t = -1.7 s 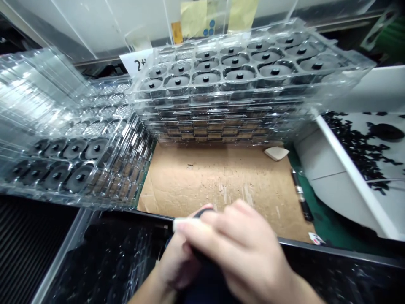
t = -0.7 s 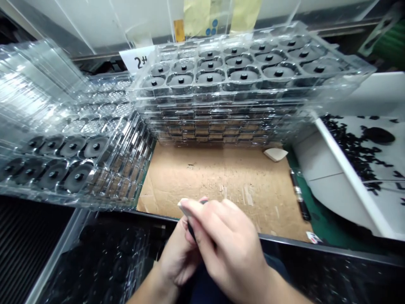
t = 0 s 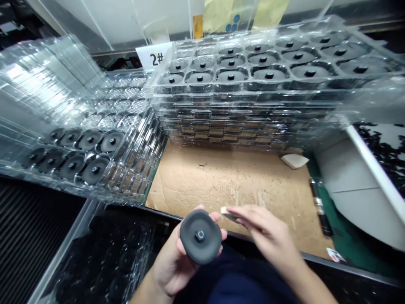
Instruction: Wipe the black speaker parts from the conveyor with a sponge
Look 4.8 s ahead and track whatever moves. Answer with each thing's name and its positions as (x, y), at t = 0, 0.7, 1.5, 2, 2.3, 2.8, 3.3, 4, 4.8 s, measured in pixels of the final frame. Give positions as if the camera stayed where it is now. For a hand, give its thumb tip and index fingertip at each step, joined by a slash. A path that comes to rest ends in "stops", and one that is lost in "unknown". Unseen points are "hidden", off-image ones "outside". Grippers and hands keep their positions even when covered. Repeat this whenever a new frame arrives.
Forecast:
black speaker part: (201, 236) (212, 244) (215, 237) (219, 239) (216, 245) (211, 255) (211, 230) (228, 233) (188, 239)
cream wedge sponge: (232, 215) (201, 220) (208, 251) (224, 215) (213, 243) (224, 226) (231, 203) (228, 213) (228, 213)
left hand: (190, 247)/(200, 211) (206, 250)/(208, 209) (210, 257)/(212, 211) (208, 244)/(215, 214) unknown
right hand: (239, 215)/(224, 209) (234, 230)/(209, 218) (224, 260)/(202, 251) (244, 236)/(223, 217) (215, 253)/(207, 257) (230, 218)/(220, 219) (232, 201)/(222, 198) (247, 236)/(242, 213) (215, 238)/(209, 245)

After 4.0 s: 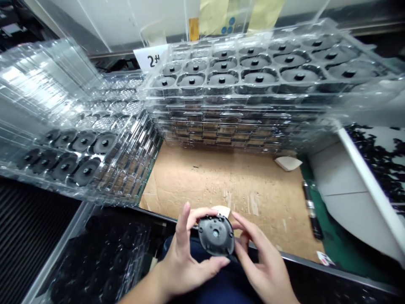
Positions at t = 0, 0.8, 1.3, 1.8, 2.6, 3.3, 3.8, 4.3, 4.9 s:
black speaker part: (216, 235) (178, 240) (167, 247) (168, 245) (186, 224) (190, 231) (191, 232) (191, 239) (187, 227)
cream wedge sponge: (221, 212) (221, 212) (221, 212) (221, 212) (219, 215) (187, 223) (243, 225) (186, 216) (240, 229)
left hand: (219, 257)/(184, 206) (162, 237)/(168, 251) (154, 247)/(161, 255) (152, 254)/(165, 258) (171, 218)/(195, 216) (190, 234)/(192, 208) (185, 243)/(196, 209) (192, 242)/(205, 216) (171, 237)/(188, 206)
right hand: (236, 239)/(231, 215) (203, 239)/(199, 246) unknown

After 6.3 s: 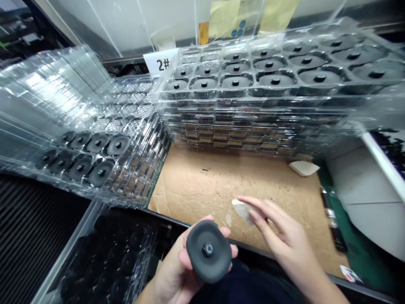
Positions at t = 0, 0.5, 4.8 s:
black speaker part: (209, 251) (218, 256) hidden
cream wedge sponge: (245, 211) hidden (234, 206)
left hand: (192, 258)/(211, 220) (211, 253)/(225, 236) (216, 227)/(221, 222)
right hand: (248, 214)/(235, 202) (231, 260)/(201, 250) unknown

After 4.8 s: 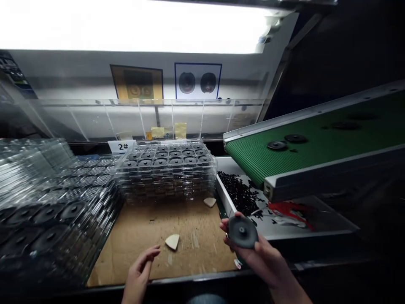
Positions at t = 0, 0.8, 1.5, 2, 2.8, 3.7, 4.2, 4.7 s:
black speaker part: (242, 231) (157, 268) (142, 237) (149, 238) (144, 247) (151, 253) (154, 255) (157, 258)
cream wedge sponge: (172, 241) (172, 241) (173, 231) (147, 230) (175, 257) (146, 231) (144, 241) (172, 235)
left hand: (153, 255)/(159, 254) (152, 286)/(146, 254) (132, 242)/(138, 232) (140, 238)/(147, 233) (133, 249)/(143, 241) (152, 247)/(156, 240) unknown
right hand: (260, 242)/(236, 217) (160, 293)/(165, 250) (173, 234)/(171, 230) (159, 230)/(151, 228) (176, 250)/(175, 252) (155, 240)/(145, 235) (152, 238)/(145, 247) (173, 235)/(166, 228)

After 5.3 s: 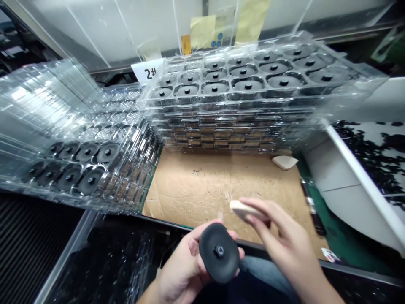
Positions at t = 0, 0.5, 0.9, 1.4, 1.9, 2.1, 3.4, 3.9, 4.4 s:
black speaker part: (219, 252) (215, 251) (212, 250) (202, 227) (204, 239) (208, 242) hidden (211, 259) (206, 225)
cream wedge sponge: (247, 211) (217, 235) (223, 225) (226, 219) (197, 216) (223, 256) hidden (202, 241) hidden
right hand: (243, 222)/(234, 212) (221, 256)/(201, 251) (215, 247)/(196, 241) (229, 219)/(222, 210) (214, 233)/(198, 220) (234, 256)/(212, 250) (230, 252)/(210, 253) (226, 246)/(207, 242) unknown

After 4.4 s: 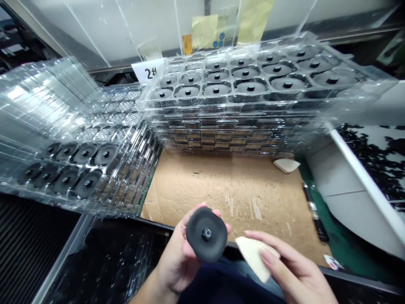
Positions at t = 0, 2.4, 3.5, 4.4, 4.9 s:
black speaker part: (207, 234) hidden (201, 247) (221, 268) (212, 241)
cream wedge sponge: hidden (192, 264) (190, 256) (277, 239) (227, 218)

